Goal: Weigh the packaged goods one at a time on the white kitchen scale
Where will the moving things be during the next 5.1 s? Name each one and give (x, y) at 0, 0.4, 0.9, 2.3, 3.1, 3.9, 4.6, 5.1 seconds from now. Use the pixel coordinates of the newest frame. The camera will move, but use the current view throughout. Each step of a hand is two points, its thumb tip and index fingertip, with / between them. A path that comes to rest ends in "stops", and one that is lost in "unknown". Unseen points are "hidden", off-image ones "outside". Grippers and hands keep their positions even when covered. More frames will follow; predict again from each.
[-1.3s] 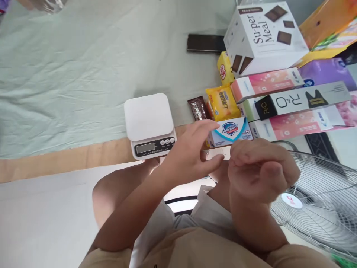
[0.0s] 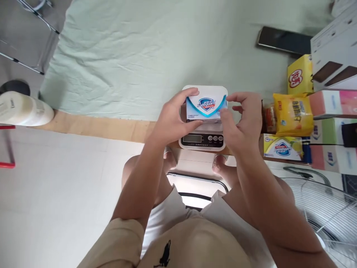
blue and white Safeguard soap box: (206, 106) (207, 108) (210, 108) (149, 106) (148, 103) stops
yellow and white Safeguard soap box: (283, 148) (283, 148) (283, 148) (283, 148) (283, 148) (286, 145) (238, 119) (210, 105)
left hand: (206, 124)/(200, 94) (182, 95)/(180, 91) (202, 124)/(200, 95) (145, 106)/(127, 79) unknown
right hand: (224, 111)/(226, 102) (225, 110)/(227, 100) (223, 127)/(224, 100) (163, 117)/(156, 103) (220, 122)/(219, 109) (294, 165)/(292, 181) (247, 149)/(252, 126) (224, 131)/(226, 112)

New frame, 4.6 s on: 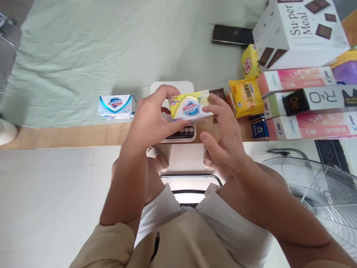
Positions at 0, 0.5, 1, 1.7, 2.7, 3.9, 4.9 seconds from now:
blue and white Safeguard soap box: (117, 106) (117, 106) (117, 106) (117, 106) (119, 111) (119, 114) (113, 112)
yellow and white Safeguard soap box: (190, 106) (168, 99) (169, 100) (113, 131) (113, 135) (116, 136) (110, 134)
left hand: (189, 122)/(183, 100) (158, 106)/(149, 83) (154, 99)/(155, 97) (97, 129)/(98, 130) (94, 113)/(95, 105) (107, 121)/(98, 114) (144, 112)/(148, 110)
right hand: (202, 132)/(201, 111) (184, 120)/(183, 103) (184, 123)/(182, 95) (111, 168)/(114, 136) (121, 154)/(113, 132) (134, 147)/(115, 133) (183, 141)/(171, 140)

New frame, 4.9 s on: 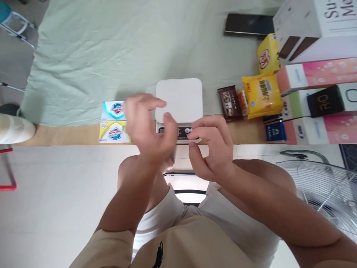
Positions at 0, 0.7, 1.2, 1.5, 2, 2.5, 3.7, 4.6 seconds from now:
yellow soap packet: (262, 95) (266, 92) (269, 94) (218, 93) (182, 103) (190, 105) (152, 100) (152, 109)
left hand: (154, 111)/(159, 109) (269, 113)/(250, 112) (269, 102)/(261, 110) (222, 99)/(205, 111) (171, 107)/(160, 109) (171, 100)/(162, 97) (154, 117)/(149, 109) (176, 127)/(171, 109)
right hand: (195, 143)/(183, 142) (293, 124)/(306, 124) (274, 126)/(276, 128) (229, 124)/(235, 112) (199, 120)/(195, 110) (207, 119)/(208, 106) (151, 130)/(146, 111) (191, 119)/(188, 118)

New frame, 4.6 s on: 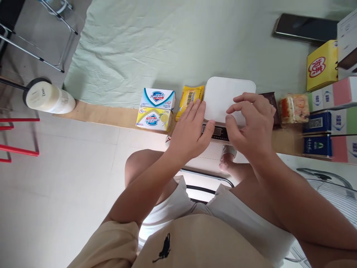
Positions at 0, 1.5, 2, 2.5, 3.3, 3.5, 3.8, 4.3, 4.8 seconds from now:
dark brown snack packet: (271, 106) (264, 108) (235, 104) (230, 107) (185, 96) (183, 95) (184, 91) stops
clear-wrapped orange pastry: (294, 109) (294, 109) (294, 109) (294, 109) (294, 109) (294, 109) (294, 109) (294, 109) (286, 110)
left hand: (214, 121)/(206, 103) (327, 156)/(305, 123) (238, 121)/(240, 112) (225, 111)/(225, 106) (177, 102)/(172, 102) (177, 103)/(174, 100) (175, 103)/(179, 99) (214, 113)/(219, 113) (264, 133)/(272, 140)
right hand: (229, 116)/(226, 114) (263, 118)/(268, 106) (235, 116)/(234, 106) (228, 117)/(231, 110) (180, 114)/(184, 105) (191, 114)/(189, 105) (200, 114)/(193, 109) (238, 107)/(235, 97) (272, 121)/(279, 106)

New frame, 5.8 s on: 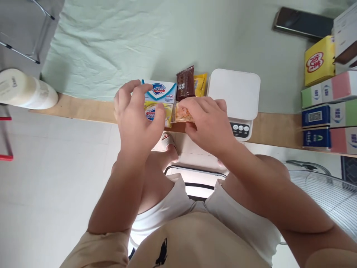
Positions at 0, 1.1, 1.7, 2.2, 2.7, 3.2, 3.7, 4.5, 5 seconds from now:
yellow soap packet: (199, 84) (199, 84) (199, 84) (199, 84) (191, 96) (200, 82) (200, 88) stops
dark brown snack packet: (185, 83) (185, 83) (185, 83) (185, 83) (185, 83) (185, 86) (185, 91) (188, 87) (188, 87)
clear-wrapped orange pastry: (185, 112) (185, 117) (184, 116) (184, 118) (195, 118) stops
right hand: (195, 120)/(177, 108) (198, 121)/(189, 120) (201, 121)/(195, 122) (196, 124)/(195, 128) (205, 101)/(187, 85) (194, 105)/(189, 104) (196, 99)/(190, 89) (237, 96)/(235, 79) (244, 102)/(247, 88)

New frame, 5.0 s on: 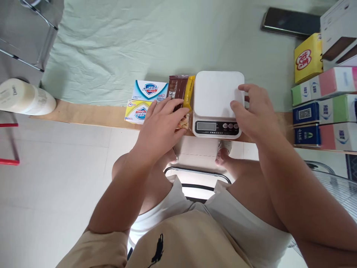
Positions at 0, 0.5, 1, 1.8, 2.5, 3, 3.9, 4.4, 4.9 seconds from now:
silver and black R&O toothpaste box: hidden hidden outside (305, 62) (234, 88) (238, 93) (186, 38) (158, 63) (164, 70)
left hand: (182, 127)/(192, 115) (234, 131)/(238, 118) (351, 124)/outside (254, 119)/(238, 84) (231, 122)/(219, 103) (217, 121)/(223, 101) (121, 39)/(111, 20) (124, 62)/(130, 71) unknown
right hand: (232, 103)/(236, 89) (298, 110)/(293, 93) outside (302, 131)/(328, 110) (250, 101)/(255, 81) (251, 94)/(265, 64) (206, 74)/(214, 49) (179, 73)/(182, 62) (178, 68)/(177, 72)

